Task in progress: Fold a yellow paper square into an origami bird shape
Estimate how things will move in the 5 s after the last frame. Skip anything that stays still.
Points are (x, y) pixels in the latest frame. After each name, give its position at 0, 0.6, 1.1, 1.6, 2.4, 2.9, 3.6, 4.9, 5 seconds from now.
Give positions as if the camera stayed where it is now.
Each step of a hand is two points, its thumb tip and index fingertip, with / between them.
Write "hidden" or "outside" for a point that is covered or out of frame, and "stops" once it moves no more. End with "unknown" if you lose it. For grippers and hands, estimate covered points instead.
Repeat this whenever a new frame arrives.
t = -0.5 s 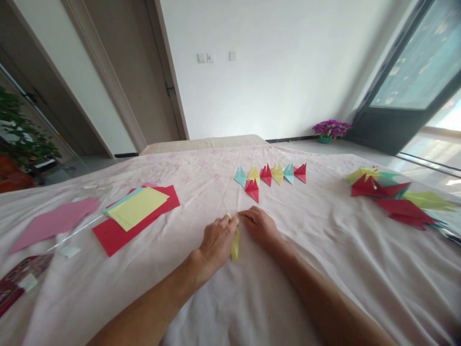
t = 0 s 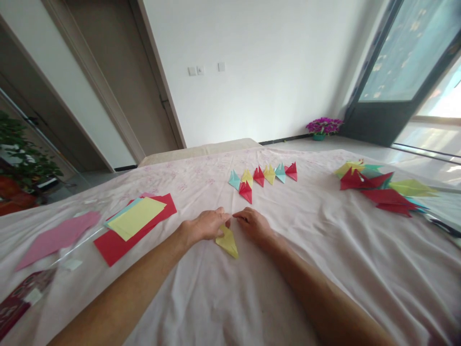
folded yellow origami bird: (227, 239) (216, 220) (220, 236) (217, 243) (217, 241) (218, 240) (219, 241) (216, 246) (215, 247)
left hand: (221, 234)/(229, 228) (209, 221)/(206, 220) (215, 227)/(212, 229) (204, 238)/(217, 233) (215, 249)/(217, 239) (213, 242)/(217, 238) (216, 245)/(215, 242) (211, 245)/(209, 239) (210, 243)/(210, 240)
right hand: (239, 218)/(233, 217) (236, 216)/(229, 213) (225, 230)/(216, 226) (228, 239)/(207, 235) (225, 240)/(217, 239) (226, 236)/(217, 235) (227, 241)/(218, 238) (226, 235)/(223, 237) (226, 236)/(222, 236)

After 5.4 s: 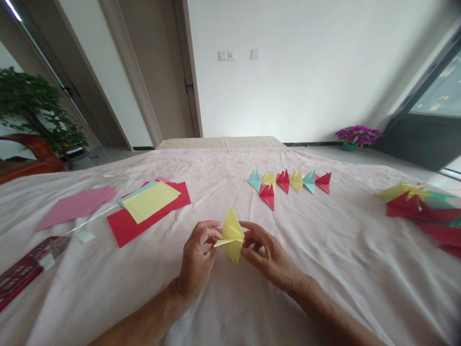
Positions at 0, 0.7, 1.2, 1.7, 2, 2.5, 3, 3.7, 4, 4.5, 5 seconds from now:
folded yellow origami bird: (232, 237) (236, 239) (238, 249) (237, 243) (233, 240) (233, 242) (235, 247) (233, 236) (238, 242) (235, 234) (239, 239)
left hand: (222, 238)/(221, 241) (234, 244)/(229, 243) (236, 245)/(228, 249) (232, 237)/(230, 243) (226, 229)/(227, 240) (227, 231)/(225, 243) (232, 235)/(228, 246) (231, 232)/(232, 239) (233, 234)/(235, 240) (231, 235)/(226, 236) (234, 240)/(226, 240)
right hand: (243, 249)/(238, 225) (243, 246)/(237, 233) (244, 242)/(237, 238) (247, 239)/(239, 229) (248, 241)/(240, 227) (246, 243)/(238, 236) (247, 245)/(239, 244) (246, 242)/(243, 226) (248, 245)/(243, 230) (249, 242)/(245, 232) (249, 238)/(254, 239)

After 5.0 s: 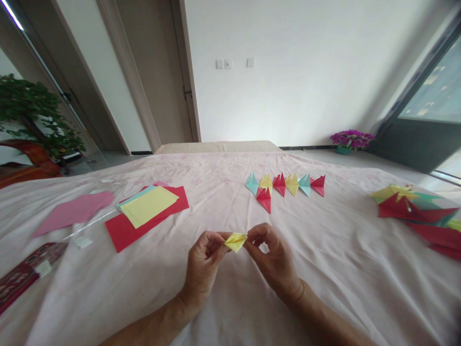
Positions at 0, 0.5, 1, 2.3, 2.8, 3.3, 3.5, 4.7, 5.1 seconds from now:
folded yellow origami bird: (236, 241) (234, 240) (237, 239) (240, 247) (240, 250) (240, 252) (239, 252) (235, 253) (235, 254)
left hand: (231, 243)/(223, 243) (232, 245)/(223, 244) (233, 246)/(229, 244) (235, 251)/(237, 245) (235, 250)/(236, 247) (231, 244)/(238, 245) (232, 247)/(236, 245) (233, 248)/(232, 247) (234, 247)/(230, 251)
right hand: (245, 240)/(250, 241) (241, 243)/(245, 243) (242, 240)/(242, 242) (246, 234)/(247, 240) (244, 236)/(244, 240) (243, 238)/(244, 243) (242, 239)/(243, 244) (239, 242)/(242, 247) (238, 243)/(242, 251)

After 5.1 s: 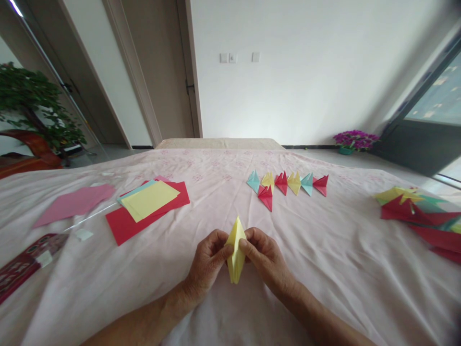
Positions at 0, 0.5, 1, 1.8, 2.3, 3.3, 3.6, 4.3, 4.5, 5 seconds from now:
folded yellow origami bird: (236, 251) (235, 252) (238, 245) (241, 237) (242, 239) (246, 249) (244, 254) (238, 243) (239, 244) (239, 249)
left hand: (235, 244)/(231, 248) (239, 250)/(230, 250) (235, 247)/(230, 248) (237, 250)/(230, 249) (231, 245)/(226, 250) (238, 252)/(232, 255) (241, 253)/(231, 250) (233, 245)/(225, 251) (235, 246)/(225, 251) (241, 251)/(230, 254)
right hand: (240, 240)/(243, 248) (240, 244)/(242, 252) (238, 245)/(241, 248) (240, 246)/(237, 246) (239, 248)/(235, 248) (241, 247)/(243, 249) (242, 246)/(242, 248) (247, 240)/(247, 233) (243, 245)/(241, 237) (240, 249)/(238, 243)

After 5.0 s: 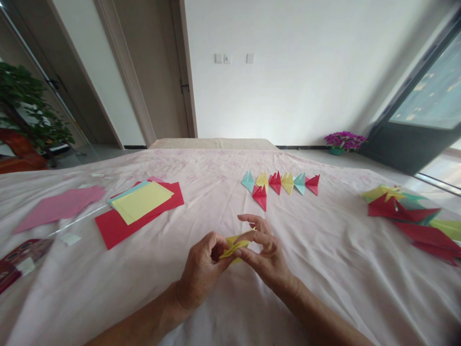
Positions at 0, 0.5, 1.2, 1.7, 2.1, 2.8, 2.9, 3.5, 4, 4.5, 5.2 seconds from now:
folded yellow origami bird: (233, 249) (235, 254) (232, 247) (228, 238) (230, 239) (227, 239) (227, 240) (227, 239) (227, 241) (229, 252) (229, 257)
left hand: (235, 252)/(225, 255) (234, 249)/(228, 253) (233, 247)/(221, 257) (227, 243)/(220, 250) (228, 247)/(222, 253) (225, 249)/(221, 258) (225, 249)/(221, 258) (223, 250)/(221, 260) (225, 251)/(221, 260) (228, 245)/(232, 245) (230, 244)/(232, 248)
right hand: (234, 250)/(232, 243) (238, 244)/(234, 245) (240, 239)/(238, 240) (248, 238)/(248, 233) (246, 238)/(245, 240) (240, 241)/(242, 245) (241, 242)/(242, 244) (240, 244)/(237, 244) (242, 241)/(239, 247) (239, 239)/(239, 236) (240, 238)/(241, 242)

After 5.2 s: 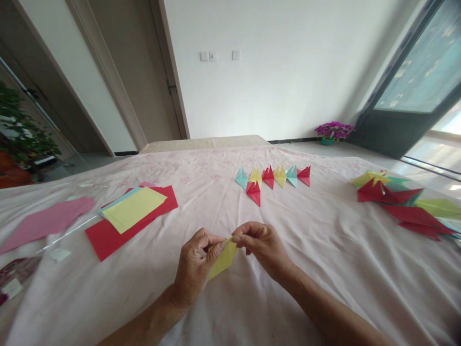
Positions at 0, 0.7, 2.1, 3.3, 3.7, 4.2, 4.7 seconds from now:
folded yellow origami bird: (223, 256) (226, 258) (219, 235) (220, 245) (221, 248) (217, 240) (218, 242)
left hand: (223, 243)/(226, 247) (227, 240)/(227, 245) (215, 233)/(213, 239) (222, 241)/(220, 238) (222, 242)/(220, 243) (220, 240)/(217, 241) (221, 239)/(219, 245)
right hand: (232, 236)/(234, 240) (233, 231)/(233, 240) (221, 251)/(226, 238) (227, 241)/(223, 246) (227, 242)/(223, 242) (225, 245)/(219, 243) (226, 241)/(230, 246)

